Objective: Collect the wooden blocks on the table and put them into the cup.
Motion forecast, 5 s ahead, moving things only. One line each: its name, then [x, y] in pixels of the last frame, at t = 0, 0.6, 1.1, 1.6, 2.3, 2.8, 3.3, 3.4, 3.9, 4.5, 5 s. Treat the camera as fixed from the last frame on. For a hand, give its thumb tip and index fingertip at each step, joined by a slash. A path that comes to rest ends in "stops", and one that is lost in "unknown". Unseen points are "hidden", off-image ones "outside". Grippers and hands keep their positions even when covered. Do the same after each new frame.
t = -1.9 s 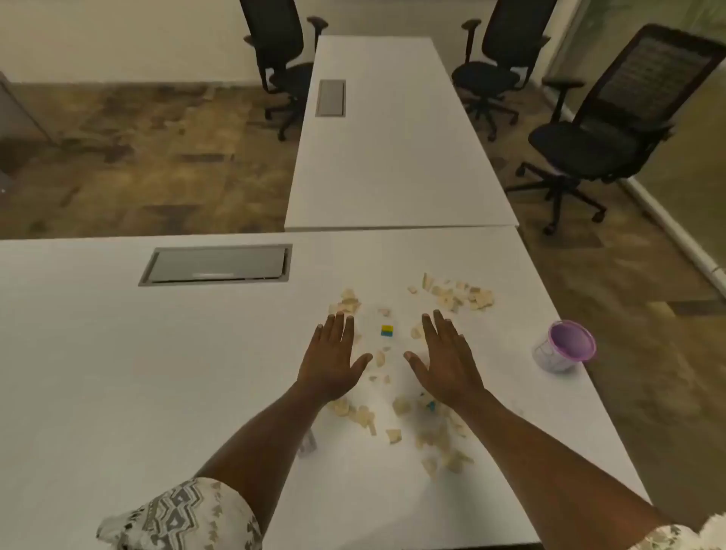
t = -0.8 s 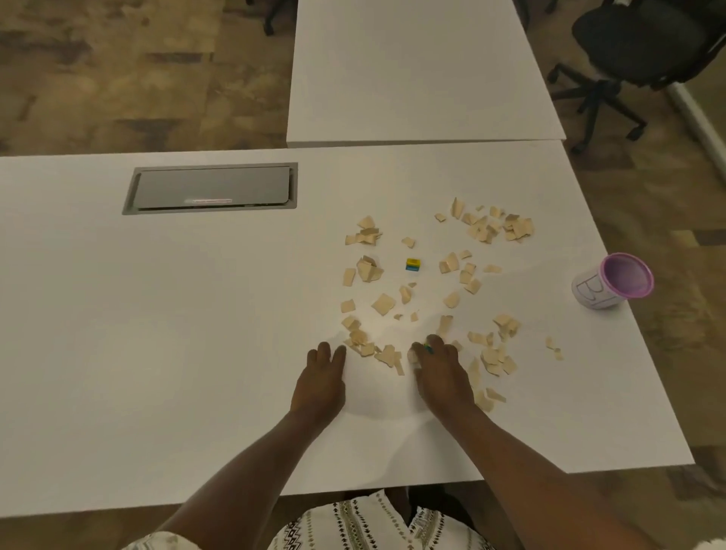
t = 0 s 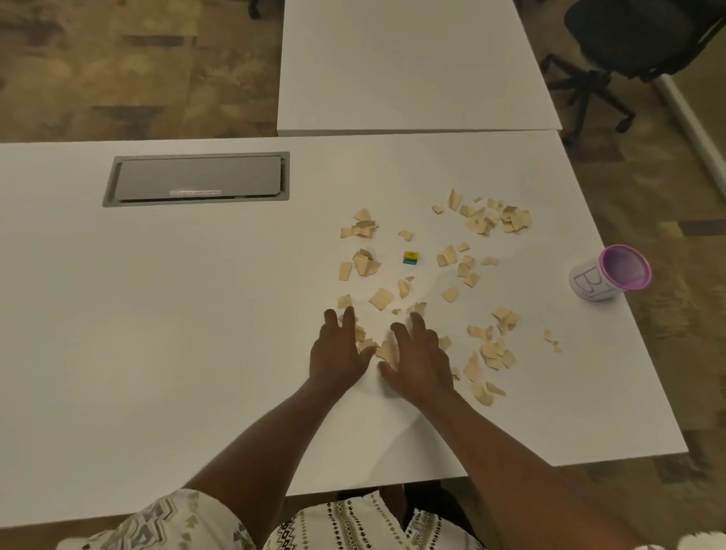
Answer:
small yellow, green and blue block: hidden hidden hidden [448, 323] [562, 289] [654, 267] hidden hidden hidden hidden hidden
small blue and white block: hidden hidden hidden [397, 329] [511, 300] [659, 252] [684, 261] [689, 263] hidden hidden hidden
handful of flat tan wooden pieces: [374, 344] [373, 344] [392, 336] [425, 319] [533, 286] [627, 266] [615, 271] [615, 272] [600, 275] stops
handful of flat tan wooden pieces: [493, 350] [493, 350] [493, 350] [493, 350] [493, 350] [493, 350] [493, 350] [493, 350] [493, 350] [493, 350] [532, 343]
left hand: [372, 347]/[348, 312] [351, 346]/[355, 339] [353, 342]/[355, 331] [398, 310]/[401, 303] [490, 282]/[501, 281] [611, 232]/[620, 237] [638, 224]/[627, 231] [638, 226]/[631, 233] [638, 225]/[653, 239] [531, 292]/[522, 295] [430, 368]/[383, 333]
right hand: [382, 364]/[396, 328] [396, 351]/[389, 338] [405, 333]/[400, 326] [449, 312]/[447, 311] [558, 277]/[551, 276] [648, 255]/[647, 258] [641, 253]/[639, 263] [645, 258]/[639, 262] [658, 254]/[647, 255] [573, 327]/[574, 316] [519, 366]/[509, 343]

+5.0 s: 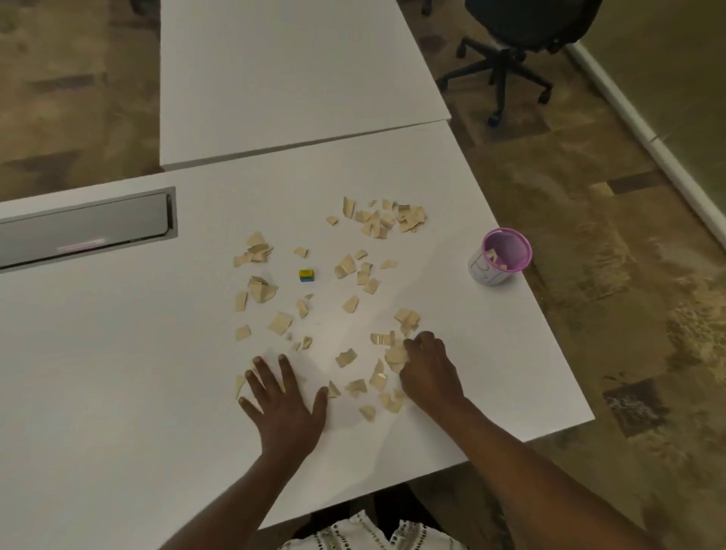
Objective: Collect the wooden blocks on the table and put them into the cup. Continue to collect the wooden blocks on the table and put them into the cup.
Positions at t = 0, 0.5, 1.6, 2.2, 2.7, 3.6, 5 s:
handful of flat tan wooden pieces: [391, 353] [377, 372] [374, 361] [433, 314] [507, 243] [510, 251] [500, 255]
handful of flat tan wooden pieces: hidden hidden hidden hidden [425, 357] [425, 357] [360, 368]
left hand: [324, 388]/[280, 360] [370, 411]/[345, 357] [357, 371]/[361, 361] [375, 336]/[389, 330] [487, 239]/[495, 238] [496, 234]/[499, 235] [327, 403]/[293, 369]
right hand: [418, 367]/[410, 344] [386, 388]/[380, 340] [398, 365]/[393, 368] [433, 311]/[429, 312] [512, 248]/[508, 252] [521, 235]/[516, 240] [367, 416]/[388, 352]

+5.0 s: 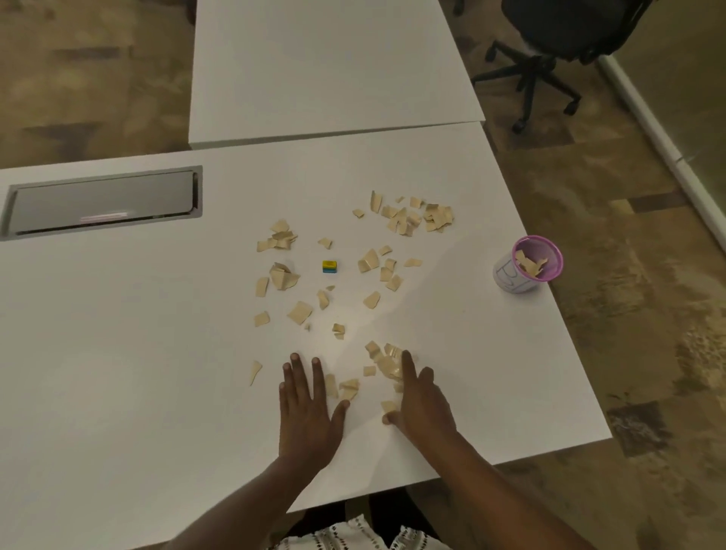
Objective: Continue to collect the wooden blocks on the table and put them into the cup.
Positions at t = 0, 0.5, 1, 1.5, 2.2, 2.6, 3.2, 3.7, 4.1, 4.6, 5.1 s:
handful of flat tan wooden pieces: [383, 365] [362, 370] [357, 363] [362, 359] [396, 330] [443, 306] [539, 252] [545, 256] [533, 254] stops
left hand: [344, 398]/[311, 360] [335, 384]/[300, 349] [333, 407]/[350, 367] [335, 405]/[348, 381] [330, 355]/[344, 353] [373, 319]/[388, 313] [507, 242]/[522, 239] [533, 240]/[540, 239] [525, 244]/[535, 243] [430, 292]/[429, 295] [347, 409]/[291, 358]
right hand: [382, 414]/[407, 351] [369, 388]/[378, 329] [374, 370]/[363, 347] [377, 364]/[373, 353] [401, 333]/[397, 335] [445, 310]/[446, 304] [548, 255]/[547, 249] [548, 254]/[541, 249] [555, 249]/[547, 242] [475, 298]/[471, 296] [385, 379]/[394, 380]

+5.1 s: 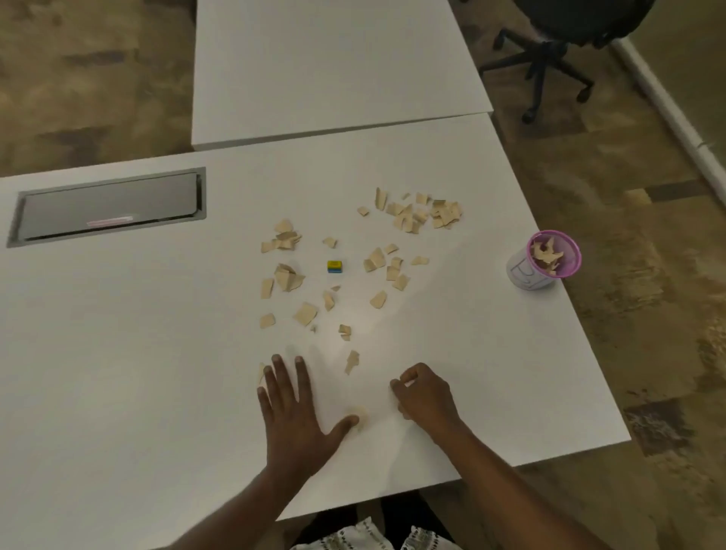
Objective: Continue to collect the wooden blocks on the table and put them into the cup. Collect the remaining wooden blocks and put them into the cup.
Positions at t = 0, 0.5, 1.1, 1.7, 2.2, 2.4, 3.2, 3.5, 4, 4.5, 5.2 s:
handful of flat tan wooden pieces: [386, 266] [386, 266] [386, 266] [386, 266] [364, 279] [339, 304] [334, 313] [336, 311] [353, 300] [485, 256] [558, 250]
left hand: [354, 412]/[297, 360] [326, 383]/[302, 344] [326, 357]/[313, 318] [321, 334]/[302, 299] [309, 304]/[297, 272] [323, 331]/[313, 292] [316, 326]/[320, 324] [313, 323]/[316, 323] [328, 307]/[329, 302] [461, 255]/[460, 249] [553, 253]/[558, 236]
right hand: [392, 381]/[402, 382] [359, 393]/[348, 400] [353, 340]/[344, 335] [368, 301]/[365, 288] [371, 299]/[372, 267] [348, 332]/[354, 290] [350, 322]/[347, 320] [357, 311]/[352, 315] [375, 296]/[372, 294] [510, 258]/[509, 255] [580, 254]/[574, 245]

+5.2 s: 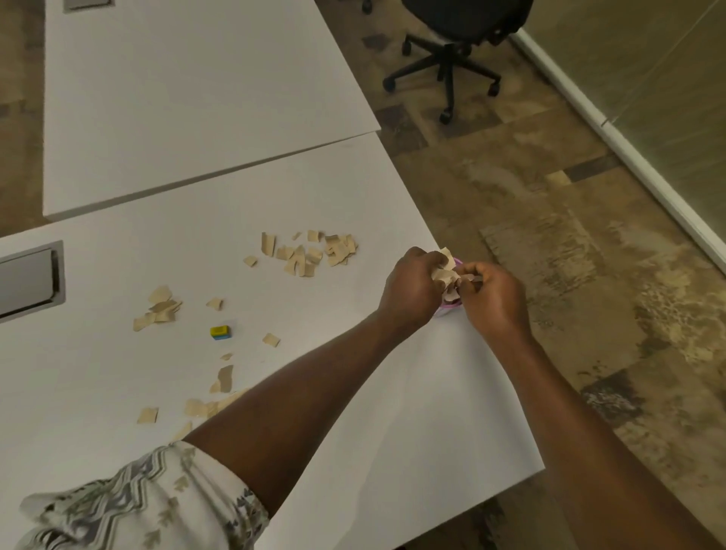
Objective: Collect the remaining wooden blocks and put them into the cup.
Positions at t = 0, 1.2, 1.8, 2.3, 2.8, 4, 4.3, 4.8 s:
handful of flat tan wooden pieces: [447, 277] [438, 277] [436, 285] [434, 293] stops
handful of flat tan wooden pieces: [210, 405] [210, 405] [210, 405] [210, 405] [221, 407] [232, 397] [250, 381] [281, 365]
left hand: [438, 285]/[443, 264] [359, 339]/[360, 301] [320, 368]/[316, 330] [261, 425]/[249, 388] [217, 426]/[171, 395] [214, 431]/[217, 424] [203, 419]/[212, 415] [223, 384]/[235, 374]
right hand: [465, 280]/[460, 270] [418, 318]/[425, 285] [410, 300]/[432, 293] [337, 384]/[355, 354] [245, 401]/[255, 354] [239, 400]/[240, 401] [253, 384]/[251, 391] [274, 368]/[272, 368]

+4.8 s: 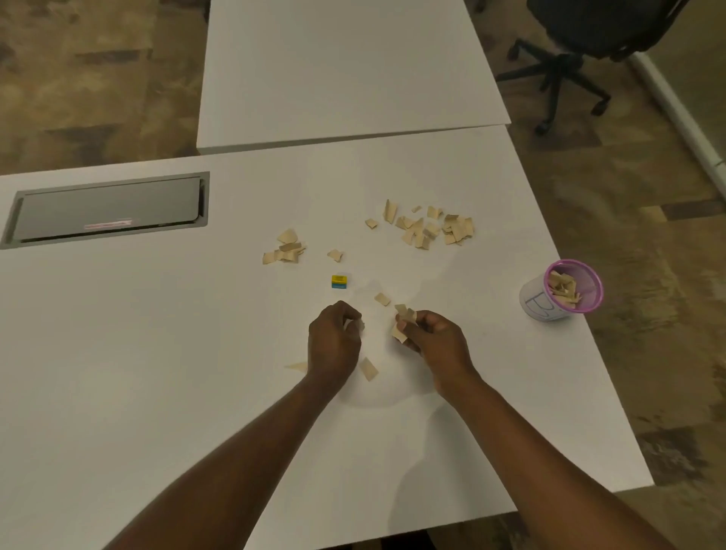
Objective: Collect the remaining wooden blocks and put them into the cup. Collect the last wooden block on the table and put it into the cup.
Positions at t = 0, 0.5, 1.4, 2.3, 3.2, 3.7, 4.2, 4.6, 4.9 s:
small yellow, green and blue block: [339, 281] [339, 281] [339, 281] [339, 281] [339, 281] [339, 281] [345, 290] [350, 297] [350, 297]
handful of flat tan wooden pieces: [402, 322] [566, 284] [575, 289] [566, 286] stops
handful of flat tan wooden pieces: [430, 228] [430, 228] [430, 228] [430, 228] [392, 243] [390, 256] [371, 285] [374, 294] [387, 295]
left hand: [347, 326]/[358, 320] [507, 279]/[513, 278] [560, 274]/[581, 267] [369, 318]/[365, 303] [335, 268]/[325, 249] [330, 268]/[340, 246] [321, 304]/[334, 280] [325, 321]/[327, 320] [322, 318]/[327, 317]
right hand: [400, 322]/[398, 322] [563, 282]/[565, 281] [601, 275]/[589, 272] [418, 312]/[423, 295] [391, 262]/[396, 241] [388, 235]/[381, 218] [387, 296]/[373, 277] [400, 307]/[390, 304] [402, 293]/[388, 287]

